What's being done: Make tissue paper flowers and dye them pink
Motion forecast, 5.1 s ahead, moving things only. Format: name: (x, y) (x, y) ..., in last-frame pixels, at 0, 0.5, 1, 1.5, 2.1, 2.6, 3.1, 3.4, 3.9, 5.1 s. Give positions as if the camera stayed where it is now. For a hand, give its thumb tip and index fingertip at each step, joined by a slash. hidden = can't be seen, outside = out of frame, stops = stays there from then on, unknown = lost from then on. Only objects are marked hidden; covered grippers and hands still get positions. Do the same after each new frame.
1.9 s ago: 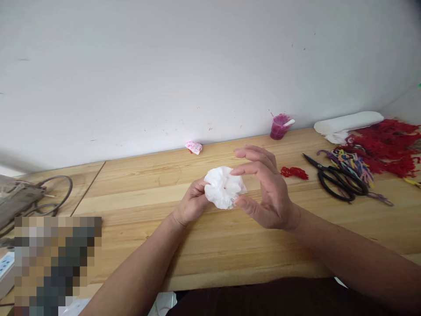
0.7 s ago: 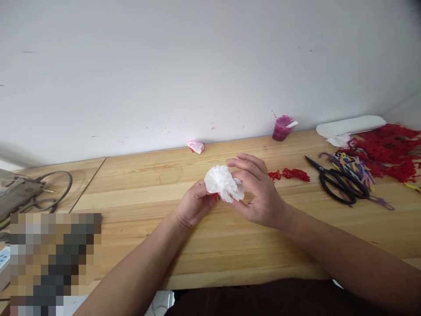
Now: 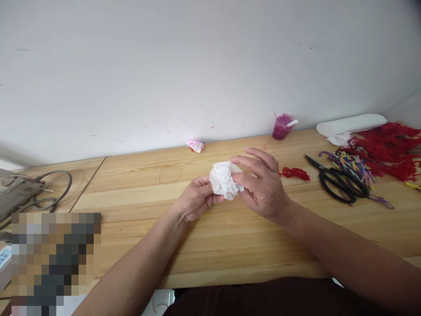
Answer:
tissue paper flower: (226, 180) (226, 178) (227, 179) (226, 181) (241, 193) (247, 184) (240, 184) (239, 181) (234, 182) (229, 177)
left hand: (224, 185)/(226, 179) (227, 185)/(225, 183) (232, 188)/(227, 186) (226, 189)/(223, 190) (239, 199)/(234, 201) (242, 196)/(239, 200) (234, 193)/(234, 193) (235, 193)/(233, 196) (230, 188)/(229, 182) (229, 184)/(228, 192)
right hand: (242, 181)/(230, 180) (229, 191)/(229, 181) (233, 184)/(232, 181) (219, 202)/(223, 167) (219, 206)/(221, 184) (228, 177)/(223, 185) (226, 203)/(222, 190) (223, 193)/(224, 190) (223, 187)/(225, 183) (224, 187)/(227, 170)

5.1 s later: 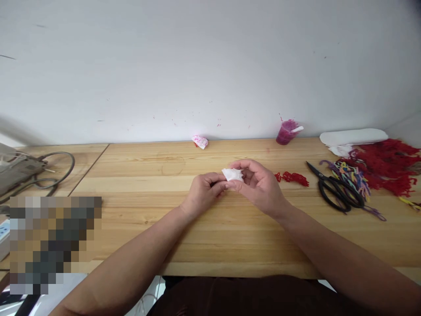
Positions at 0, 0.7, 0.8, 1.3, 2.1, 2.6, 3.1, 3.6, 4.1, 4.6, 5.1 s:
tissue paper flower: (232, 175) (227, 171) (228, 169) (224, 171) (219, 169) (221, 172) (224, 176) (225, 179) (221, 170) (215, 168) (220, 173)
left hand: (232, 182)/(230, 189) (230, 179)/(225, 186) (230, 177)/(224, 184) (225, 176)/(222, 180) (225, 179)/(221, 178) (226, 180)/(223, 177) (228, 181)/(226, 182) (228, 185)/(225, 188) (225, 178)/(223, 182) (222, 175)/(221, 172) (226, 179)/(223, 177)
right hand: (228, 183)/(231, 168) (239, 176)/(236, 174) (239, 176)/(235, 172) (234, 183)/(233, 166) (232, 181)/(231, 165) (233, 182)/(233, 165) (227, 193)/(225, 165) (221, 201)/(218, 176) (224, 196)/(225, 170) (222, 201)/(219, 178) (231, 176)/(228, 171)

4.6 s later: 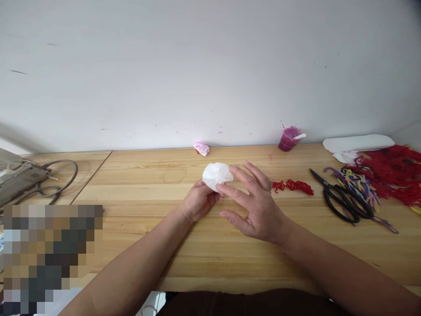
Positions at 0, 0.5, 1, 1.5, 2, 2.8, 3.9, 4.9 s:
tissue paper flower: (217, 176) (222, 182) (221, 179) (222, 179) (222, 179) (219, 175) (208, 170) (209, 175)
white dye applicator stick with pink tip: (299, 137) (299, 137) (300, 134) (300, 132) (304, 123) (300, 128) (232, 169) (228, 177)
left hand: (224, 185)/(223, 181) (228, 188)/(224, 186) (223, 187)/(221, 189) (222, 185)/(222, 188) (222, 185)/(220, 188) (222, 183)/(220, 181) (218, 177)/(218, 178) (219, 181)/(219, 184)
right hand: (224, 212)/(221, 188) (233, 186)/(230, 180) (286, 141)/(287, 142) (298, 133)/(297, 130) (304, 120)/(303, 121) (305, 122)/(304, 122) (249, 176)/(250, 176) (248, 182)/(245, 183)

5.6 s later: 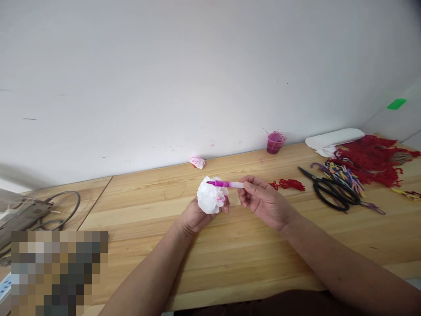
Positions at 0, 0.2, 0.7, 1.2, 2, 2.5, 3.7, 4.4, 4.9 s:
tissue paper flower: (212, 195) (214, 195) (219, 201) (225, 199) (224, 191) (222, 189) (214, 183) (213, 182) (210, 183)
white dye applicator stick with pink tip: (227, 184) (234, 178) (232, 182) (236, 179) (237, 177) (234, 181) (232, 186) (230, 188) (233, 179)
left hand: (220, 197)/(223, 201) (222, 200)/(224, 198) (224, 205)/(229, 194) (227, 199)/(232, 197) (217, 190)/(223, 195) (216, 189)/(222, 193) (212, 190)/(213, 195) (211, 188)/(212, 193) (215, 190)/(215, 192)
right hand: (245, 183)/(244, 184) (252, 179)/(251, 177) (249, 182)/(251, 178) (255, 177)/(257, 174) (253, 179)/(257, 175) (249, 182)/(251, 180) (247, 187)/(248, 182) (244, 190)/(244, 186) (252, 179)/(253, 177)

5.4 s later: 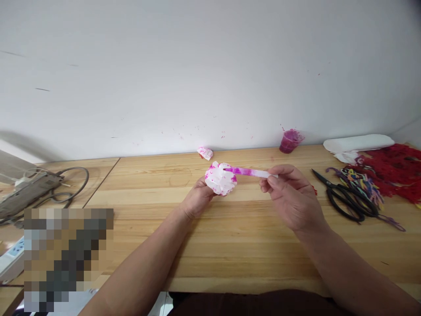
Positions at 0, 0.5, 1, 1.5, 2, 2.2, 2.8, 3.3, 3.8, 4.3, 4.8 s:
white dye applicator stick with pink tip: (249, 172) (242, 176) (247, 174) (239, 180) (241, 176) (243, 179) (248, 176) (246, 176) (248, 177) (252, 169) (308, 134)
left hand: (227, 188)/(225, 180) (227, 181)/(230, 179) (228, 184)/(231, 181) (230, 187)/(231, 186) (231, 186)/(233, 184) (229, 183)/(233, 179) (225, 184)/(231, 178) (226, 184)/(228, 181) (224, 184)/(225, 183) (223, 183)/(225, 182) (226, 183)/(224, 179)
right hand: (267, 179)/(270, 174) (263, 179)/(263, 176) (267, 174)/(265, 174) (262, 178)/(263, 178) (261, 180)/(263, 176) (265, 177)/(265, 174) (269, 173)/(267, 178) (267, 178)/(269, 174) (265, 180)/(266, 174) (269, 173)/(271, 168) (318, 133)/(316, 129)

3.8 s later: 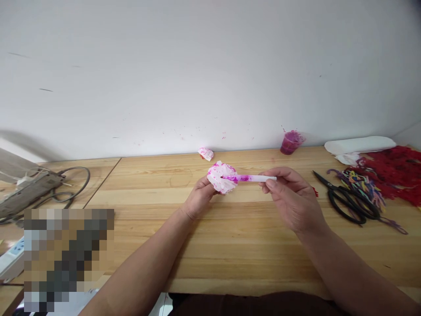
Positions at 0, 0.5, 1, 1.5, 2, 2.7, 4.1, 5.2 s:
tissue paper flower: (222, 177) (225, 178) (222, 177) (220, 178) (219, 179) (216, 153) (226, 152) (226, 152)
white dye applicator stick with pink tip: (249, 178) (253, 170) (309, 136) (300, 141) stops
left hand: (225, 185)/(226, 184) (224, 184)/(226, 183) (227, 184)/(225, 180) (227, 183)/(225, 182) (229, 181)/(227, 182) (220, 176)/(215, 165) (230, 181)/(224, 171) (232, 182)/(226, 172)
right hand: (266, 181)/(267, 175) (270, 174)/(272, 169) (319, 134)/(317, 131) (251, 171)/(250, 170) (221, 184)/(224, 174) (221, 157)/(221, 155) (352, 153)/(357, 158) unknown

